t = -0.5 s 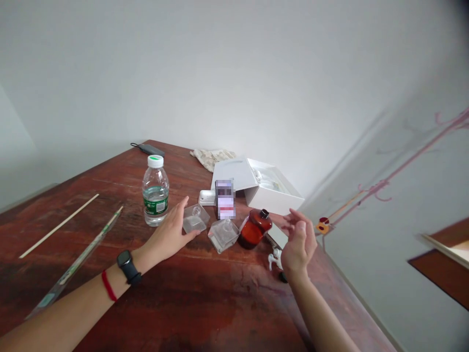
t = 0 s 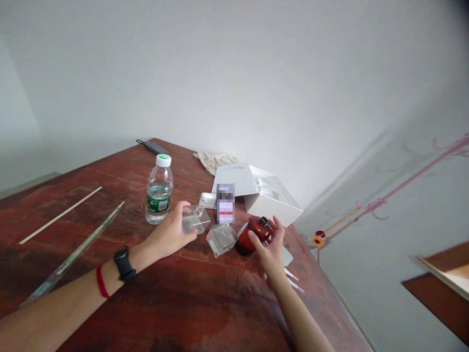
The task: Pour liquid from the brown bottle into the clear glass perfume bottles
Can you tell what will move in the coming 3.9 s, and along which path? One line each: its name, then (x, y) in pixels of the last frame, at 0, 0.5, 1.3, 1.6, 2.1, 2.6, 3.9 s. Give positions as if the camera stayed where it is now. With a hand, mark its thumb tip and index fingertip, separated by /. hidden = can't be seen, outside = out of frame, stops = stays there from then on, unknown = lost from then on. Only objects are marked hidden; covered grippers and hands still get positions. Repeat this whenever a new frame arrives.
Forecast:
clear square glass perfume bottle: (196, 220) (206, 216) (220, 249) (218, 248) (216, 245) (216, 245) (220, 269)
left hand: (194, 229)/(191, 207) (207, 232)/(201, 202) (216, 275)/(221, 233) (216, 270)/(218, 231) (214, 260)/(214, 228) (213, 260)/(214, 227) (213, 299)/(223, 245)
right hand: (250, 232)/(271, 216) (244, 236)/(259, 221) stops

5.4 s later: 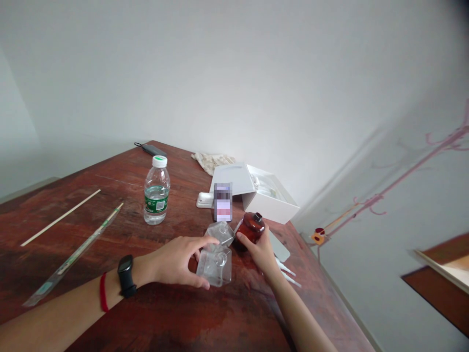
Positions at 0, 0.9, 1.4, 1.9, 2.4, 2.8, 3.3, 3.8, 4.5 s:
left hand: (209, 295)/(220, 244) (210, 293)/(219, 244) (213, 278)/(215, 237) (214, 271)/(214, 240) (216, 271)/(215, 241) (215, 273)/(213, 241) (215, 270)/(214, 236) (216, 273)/(218, 238) (217, 271)/(218, 235)
right hand: (239, 234)/(252, 220) (238, 234)/(252, 220) (244, 232)/(263, 215) (246, 236)/(261, 216) (246, 237)/(258, 217) (246, 237)/(257, 217) (247, 239)/(251, 220) (248, 242)/(249, 221) (249, 244)/(247, 222)

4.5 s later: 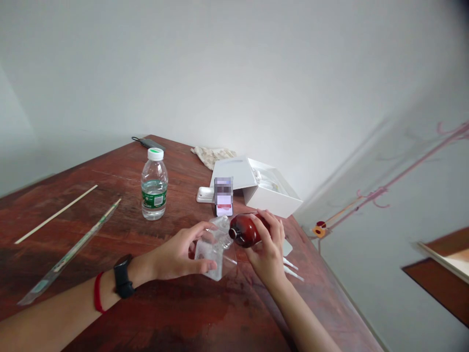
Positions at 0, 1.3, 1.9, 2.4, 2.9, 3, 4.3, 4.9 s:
brown bottle: (248, 230) (254, 228) (257, 228) stops
right hand: (250, 238)/(249, 217) (257, 238)/(247, 221) (262, 241)/(247, 222) stops

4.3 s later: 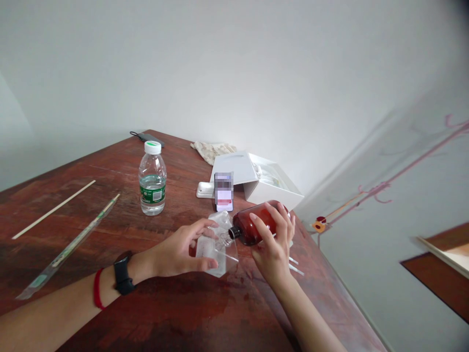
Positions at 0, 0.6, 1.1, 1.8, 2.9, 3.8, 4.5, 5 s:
brown bottle: (259, 223) (259, 223) (259, 223) (260, 223) (260, 223) (265, 221) (270, 224) (272, 224)
right hand: (263, 238)/(248, 216) (262, 237)/(248, 216) (262, 237)/(249, 217) (260, 234)/(249, 217) (261, 235)/(250, 217) (261, 234)/(252, 216) (267, 237)/(256, 218) (269, 236)/(259, 217)

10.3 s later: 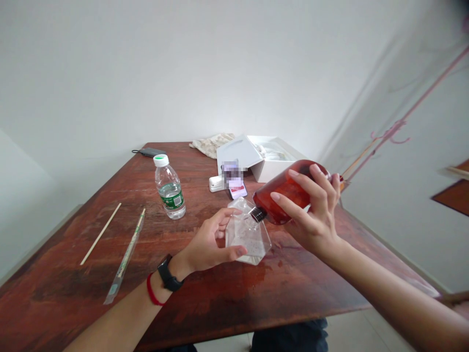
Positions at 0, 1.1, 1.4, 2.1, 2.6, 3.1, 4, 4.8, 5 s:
right hand: (276, 202)/(270, 196) (277, 203)/(269, 197) (276, 203)/(268, 196) (280, 203)/(267, 197) (278, 203)/(266, 196) (278, 203)/(264, 197) (276, 203)/(262, 200) stops

